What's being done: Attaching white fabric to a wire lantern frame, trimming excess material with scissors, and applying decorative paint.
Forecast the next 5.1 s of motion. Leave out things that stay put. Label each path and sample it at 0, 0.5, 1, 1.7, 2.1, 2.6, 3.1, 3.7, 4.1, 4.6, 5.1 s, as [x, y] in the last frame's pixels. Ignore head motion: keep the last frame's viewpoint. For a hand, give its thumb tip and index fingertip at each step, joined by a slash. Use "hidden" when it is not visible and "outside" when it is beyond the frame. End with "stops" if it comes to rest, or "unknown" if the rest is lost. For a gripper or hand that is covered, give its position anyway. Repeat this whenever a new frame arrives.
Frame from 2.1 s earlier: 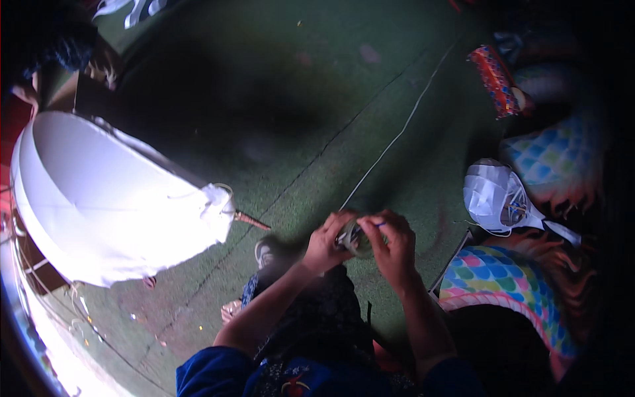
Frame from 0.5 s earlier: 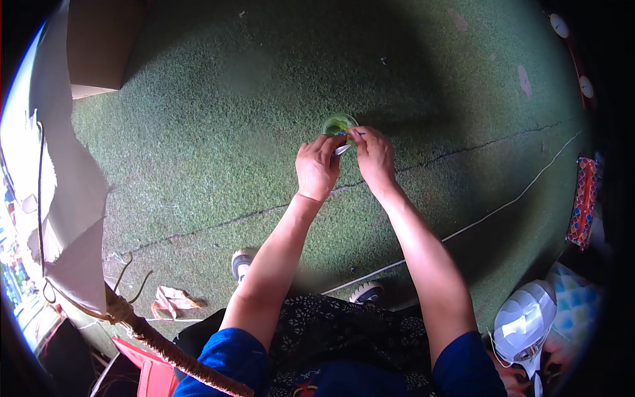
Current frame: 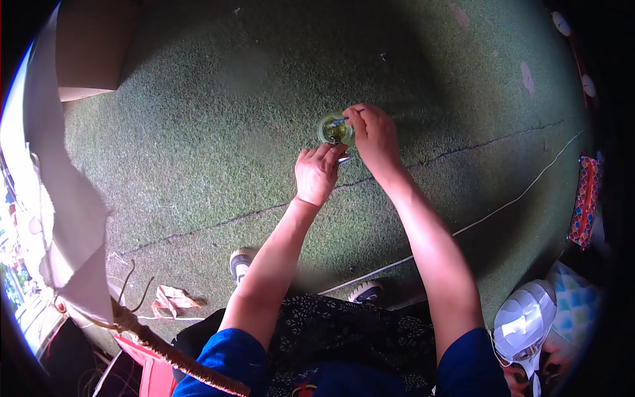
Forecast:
blue paintbrush: [346, 119] [348, 121] [350, 121] [345, 124] [363, 121] [352, 127] [410, 95] [241, 294] [235, 310] [300, 261] [288, 206]
red-handled scissors: [341, 160] [352, 210] [180, 279] [179, 307] [121, 345] [94, 310] [108, 300] [99, 285] [99, 281] [114, 283] [129, 262]
white fabric on wire lantern frame: [52, 184] [52, 184] [52, 184] [54, 211] [33, 260] [36, 239] [34, 240] [42, 236] [41, 235] [37, 238] [44, 225]
left hand: [340, 159]/[345, 148] [354, 210]/[356, 191] [206, 271]/[211, 250] [163, 282]/[178, 278] [115, 332]/[145, 349] [95, 304]/[82, 280] [122, 299]/[97, 277] [111, 291]/[101, 271] [115, 289]/[104, 266] [140, 296]/[116, 276] [134, 265]/[130, 257]
right hand: [354, 116]/[352, 114] [358, 112]/[354, 114] [363, 112]/[358, 112] [367, 111]/[361, 114] [375, 111]/[369, 109] [367, 109]/[361, 109] [463, 123]/[444, 116] [496, 360]/[339, 338] outside/[344, 363] [580, 240]/[436, 258] [437, 140]/[357, 173]

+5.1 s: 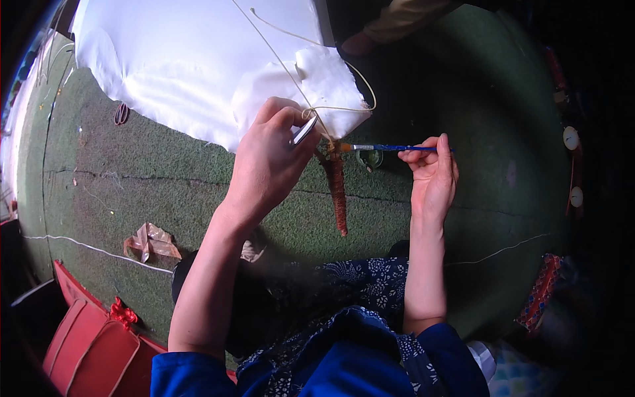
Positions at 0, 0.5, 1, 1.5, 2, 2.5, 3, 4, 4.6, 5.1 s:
blue paintbrush: [395, 148] [382, 154] [329, 152] [327, 141] [369, 166] [415, 193] [413, 162] [407, 146] [433, 150] [381, 169]
red-handled scissors: [302, 132] [283, 132] [260, 137] [267, 136] [261, 141] [302, 130] [305, 125] [294, 122] [287, 121] [231, 118]
white fabric on wire lantern frame: [213, 65] [215, 40] [229, 11] [237, 9] [210, 28] [212, 72] [214, 73] [205, 62] [207, 58] [206, 50]
left hand: [312, 134]/[304, 131] [311, 134]/[304, 131] [293, 134]/[289, 125] [303, 131]/[296, 125] [296, 130]/[289, 126] [308, 132]/[302, 126] [313, 128]/[304, 120] [304, 129]/[298, 123] [308, 130]/[302, 126] [255, 116]/[255, 98]
right hand: [448, 139]/[425, 143] [420, 151]/[407, 154] [372, 149]/[360, 153] [369, 142]/[360, 144] [417, 158]/[400, 161] [501, 220]/[462, 202] [486, 162]/[451, 161] [465, 140]/[440, 144] [464, 153]/[448, 154] [387, 175]/[392, 161]

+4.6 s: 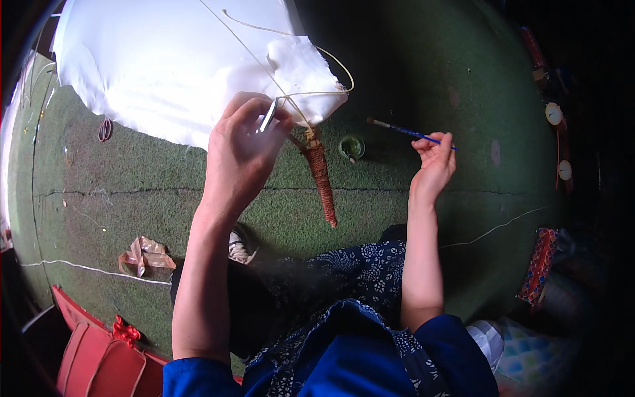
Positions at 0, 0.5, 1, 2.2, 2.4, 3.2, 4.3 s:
small clear green glue cup: [351, 148] [351, 148] [351, 148] [359, 146] [430, 265] [357, 354] hidden
blue paintbrush: [412, 134] [365, 160] [359, 161] hidden hidden hidden hidden
red-handled scissors: [268, 117] [216, 118] [215, 111] [186, 138] [183, 131] [176, 115] [431, 219]
left hand: [288, 123]/[283, 120] [238, 115]/[237, 97] [238, 106]/[218, 78] [207, 96]/[194, 70] [224, 69]/[212, 40] [178, 88]/[200, 88] [245, 112]/[250, 70]
right hand: [442, 134]/[427, 136] [371, 166]/[375, 151] [356, 168]/[379, 139] [363, 161]/[376, 136] [422, 273]/[441, 264] [361, 362]/[363, 370] [403, 263]/[415, 246]

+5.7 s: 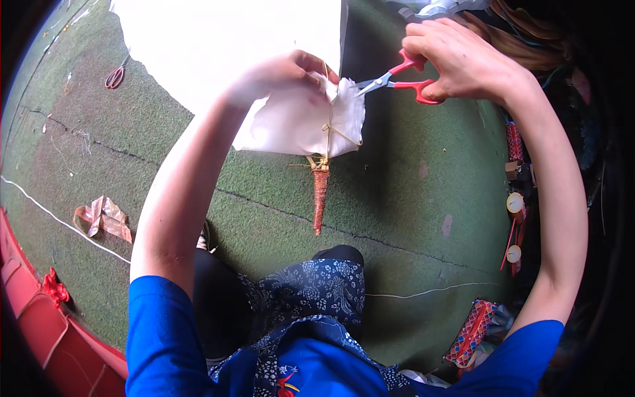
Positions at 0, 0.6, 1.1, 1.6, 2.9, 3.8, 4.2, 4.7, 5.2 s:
red-handled scissors: [389, 82] [362, 78] [368, 79] [365, 72] [346, 75] [361, 85] [352, 83] [347, 92] [348, 96]
white fabric on wire lantern frame: [253, 55] [248, 46] [251, 43] [236, 38] [264, 93] [268, 94] [268, 95] [269, 100] [273, 102]
left hand: [321, 92]/[335, 81] [325, 90]/[352, 77] [338, 90]/[366, 85] [332, 88]/[365, 82] [346, 88]/[363, 79] [346, 81]/[380, 73] [347, 82]/[364, 81] [346, 84]/[365, 84] [349, 88]/[366, 84]
right hand: [425, 81]/[425, 59] [405, 79]/[394, 57] [406, 74]/[392, 51] [403, 71]/[399, 55] [384, 56]/[376, 52] [397, 76]/[389, 65] [388, 71]/[383, 58] [384, 78]/[375, 71] [384, 83]/[373, 74]

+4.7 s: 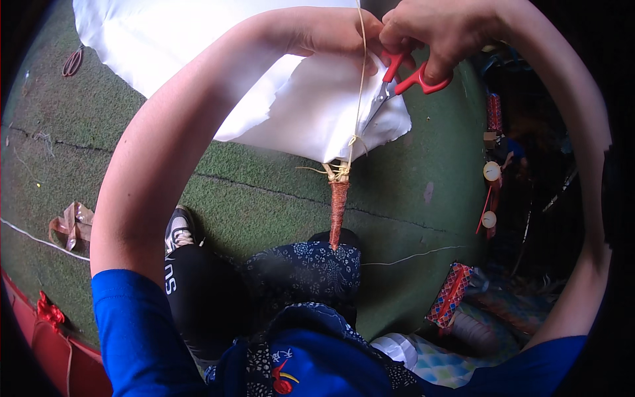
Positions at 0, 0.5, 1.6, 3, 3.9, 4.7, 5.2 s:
red-handled scissors: [389, 89] [390, 95] [463, 99] [341, 222] [387, 283] [433, 105] [267, 122]
white fabric on wire lantern frame: [273, 84] [275, 85] [255, 7] outside outside stops
left hand: [376, 71]/[397, 73] [376, 74]/[393, 69] [305, 81]/[273, 47] [307, 184]/[303, 169] [361, 297]/[304, 277] [414, 106]/[391, 114] [300, 134]/[254, 141]
right hand: [446, 89]/[425, 67] [445, 95]/[424, 73] [458, 118]/[431, 127] [333, 225]/[315, 215] [400, 290]/[359, 283] [468, 203]/[408, 162] [250, 104]/[222, 106]

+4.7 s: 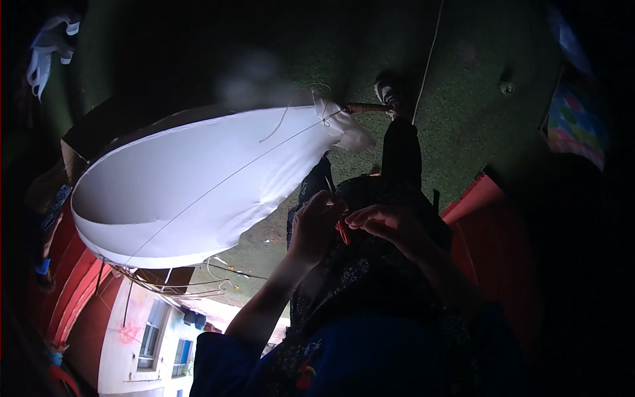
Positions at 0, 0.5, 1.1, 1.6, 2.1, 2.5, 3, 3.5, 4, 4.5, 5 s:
red-handled scissors: [340, 224] [337, 198] [357, 159] [343, 164] [361, 150] [365, 155] [368, 160] [354, 153] [353, 157] [342, 150] [332, 154]
white fabric on wire lantern frame: [198, 184] [198, 184] [216, 173] [210, 175] [212, 176] [215, 177] [216, 174] [212, 173] [207, 171] stops
left hand: [335, 205]/[339, 206] [341, 194]/[341, 194] [330, 128]/[322, 119] [324, 127]/[316, 116] [333, 122]/[329, 116] [347, 129]/[344, 126] [346, 139]/[343, 130] [335, 142]/[327, 129] [330, 146]/[321, 127] [331, 144]/[322, 127] [321, 147]/[316, 132]
right hand: [362, 228]/[353, 221] [337, 218]/[333, 209] [349, 177]/[343, 180] [344, 183]/[340, 192] [359, 164]/[352, 170] [367, 168]/[363, 177] [371, 171]/[371, 184] [356, 169]/[360, 177] [359, 173]/[360, 186] [345, 165]/[347, 178] [332, 167]/[334, 182]

